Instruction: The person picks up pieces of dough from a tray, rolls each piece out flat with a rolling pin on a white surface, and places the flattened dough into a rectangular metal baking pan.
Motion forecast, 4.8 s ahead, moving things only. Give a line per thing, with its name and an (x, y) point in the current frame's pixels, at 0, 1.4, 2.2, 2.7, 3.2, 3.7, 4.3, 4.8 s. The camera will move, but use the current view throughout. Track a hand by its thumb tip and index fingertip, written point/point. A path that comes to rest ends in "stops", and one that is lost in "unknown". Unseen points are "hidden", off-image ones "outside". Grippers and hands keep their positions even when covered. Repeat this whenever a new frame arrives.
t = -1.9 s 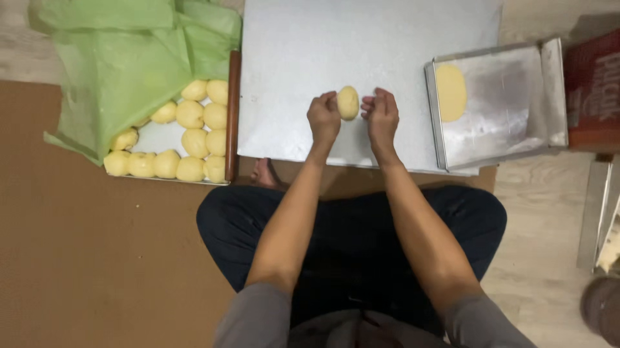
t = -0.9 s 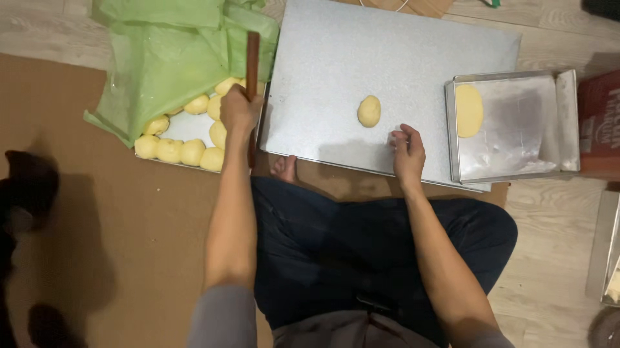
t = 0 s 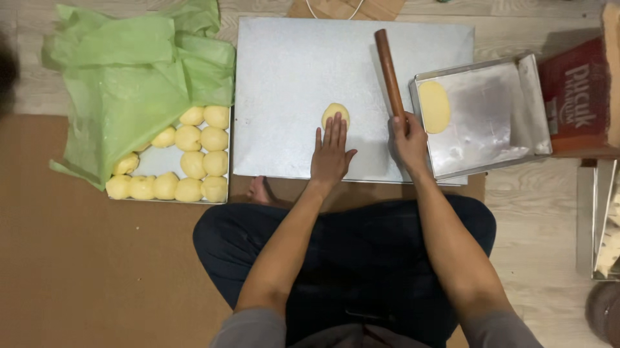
wooden rolling pin: (393, 93) (336, 162) (331, 88) (332, 79) (335, 103) (335, 133) (338, 158) (336, 169)
left hand: (357, 149)/(344, 122) (318, 171)/(310, 158) (311, 75)/(298, 46) (315, 104)/(306, 75) (322, 84)/(305, 63) (315, 120)/(305, 95) (320, 152)/(307, 129) (323, 174)/(308, 148)
right hand: (396, 117)/(398, 114) (361, 167)/(363, 156) (354, 69)/(358, 42) (353, 95)/(354, 71) (350, 87)/(355, 74) (350, 120)/(358, 99) (347, 160)/(360, 135) (353, 177)/(359, 152)

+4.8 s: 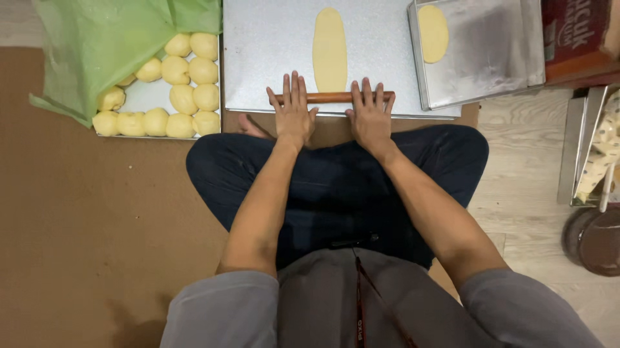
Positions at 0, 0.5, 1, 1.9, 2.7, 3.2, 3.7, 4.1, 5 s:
wooden rolling pin: (331, 98) (334, 70) (333, 24) outside (336, 50) (336, 87) (335, 102) (335, 107) (402, 37)
left hand: (318, 107)/(302, 79) (316, 63)/(298, 40) outside outside (313, 5)/outside (316, 72)/(304, 46) (318, 100)/(308, 77) (321, 109)/(306, 85) (328, 54)/(319, 33)
right hand: (348, 110)/(354, 83) (354, 63)/(358, 45) outside outside (339, 4)/outside (344, 72)/(356, 50) (339, 106)/(350, 81) (353, 111)/(351, 99) (412, 90)/(417, 65)

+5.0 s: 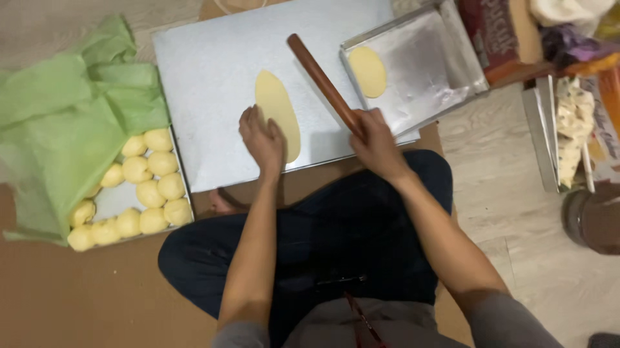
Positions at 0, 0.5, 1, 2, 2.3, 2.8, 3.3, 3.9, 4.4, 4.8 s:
wooden rolling pin: (332, 94) (472, 169) (466, 147) (588, 134) hidden hidden hidden hidden hidden hidden
rectangular metal baking pan: (414, 66) (400, 77) (367, 101) (362, 98) stops
yellow dough piece: (278, 116) (278, 116) (278, 116) (278, 116) (278, 116) (281, 124) (271, 128) (321, 100) (365, 64) (365, 74)
left hand: (271, 122)/(257, 106) (351, 118)/(337, 96) (351, 92)/(330, 73) (273, 111)/(267, 97) (245, 93)/(244, 92) (262, 94)/(258, 90) (260, 109)/(256, 105) (300, 92)/(301, 100) (342, 46)/(356, 53) (342, 55)/(355, 65)
right hand: (357, 137)/(355, 114) (475, 215)/(486, 200) (465, 192)/(475, 176) (587, 135)/(587, 124) (387, 137)/(382, 118) (273, 87)/(272, 81) (277, 109)/(279, 103) (343, 88)/(337, 85) (393, 44)/(375, 46) (389, 53)/(371, 57)

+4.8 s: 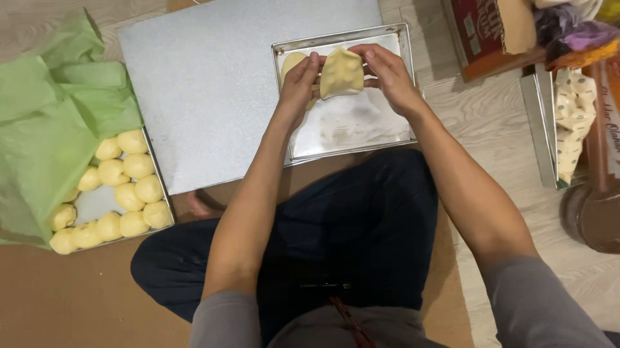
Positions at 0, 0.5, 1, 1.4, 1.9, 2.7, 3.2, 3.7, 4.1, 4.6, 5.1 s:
left hand: (316, 53)/(333, 62) (315, 53)/(332, 65) (333, 67)/(332, 61) (326, 58)/(326, 54) (332, 76)/(325, 53) (327, 100)/(331, 99) (346, 123)/(343, 96) (321, 85)/(308, 58) (335, 93)/(330, 61) (311, 106)/(299, 78) (302, 105)/(285, 87)
right hand: (366, 51)/(349, 54) (358, 53)/(346, 57) (351, 56)/(348, 52) (354, 51)/(349, 45) (347, 73)/(342, 51) (356, 95)/(356, 95) (355, 117)/(348, 97) (335, 78)/(331, 55) (362, 72)/(347, 45) (367, 125)/(345, 100) (318, 105)/(318, 80)

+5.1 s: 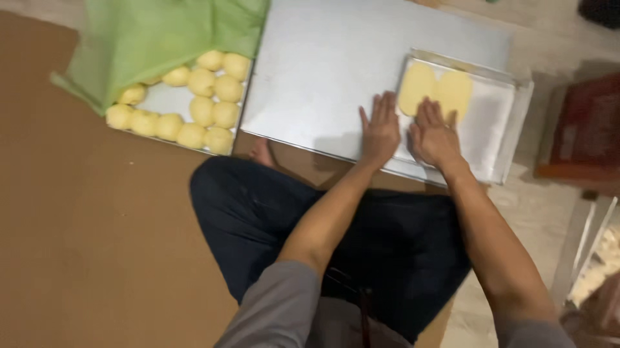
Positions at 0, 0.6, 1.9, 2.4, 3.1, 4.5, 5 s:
rectangular metal baking pan: (461, 118) (461, 118) (461, 118) (461, 118) (457, 114) (497, 93) (497, 93)
yellow dough piece: (201, 110) (201, 110) (206, 110) (209, 111) (98, 56) (349, 99) (336, 95)
left hand: (396, 119)/(393, 97) (165, 120)/(160, 105) (209, 106)/(194, 103) (220, 107)/(194, 102) (124, 54)/(88, 47) (339, 95)/(338, 85) (352, 124)/(348, 95)
right hand: (410, 127)/(418, 107) (387, 162)/(390, 146) (384, 175)/(382, 162) (385, 176)/(385, 162) (400, 156)/(395, 148) (372, 94)/(366, 92) (481, 170)/(499, 159)

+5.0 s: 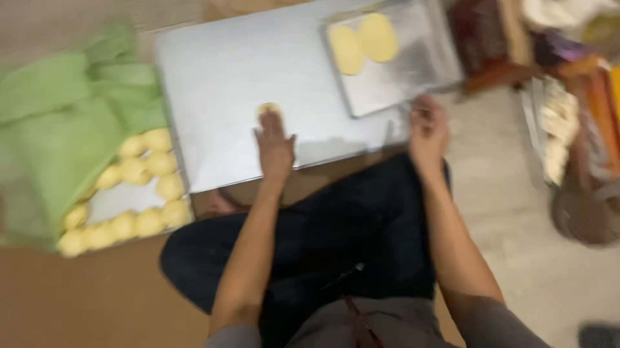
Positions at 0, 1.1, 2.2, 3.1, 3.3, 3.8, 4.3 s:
wooden rolling pin: hidden hidden (284, 111) (272, 74) (270, 69) (266, 61) (276, 83)
yellow dough piece: (268, 114) (272, 108) (287, 111) stops
left hand: (291, 132)/(274, 111) (304, 120)/(285, 100) (267, 114)/(255, 100) (246, 54)/(226, 33) (242, 42)/(220, 21) (247, 75)/(236, 64) (245, 52)/(222, 36)
right hand: (417, 115)/(426, 98) (575, 166)/(606, 165) (297, 101)/(292, 84) (282, 43)/(274, 16) (276, 29)/(272, 5) (286, 61)/(282, 49) (275, 46)/(276, 29)

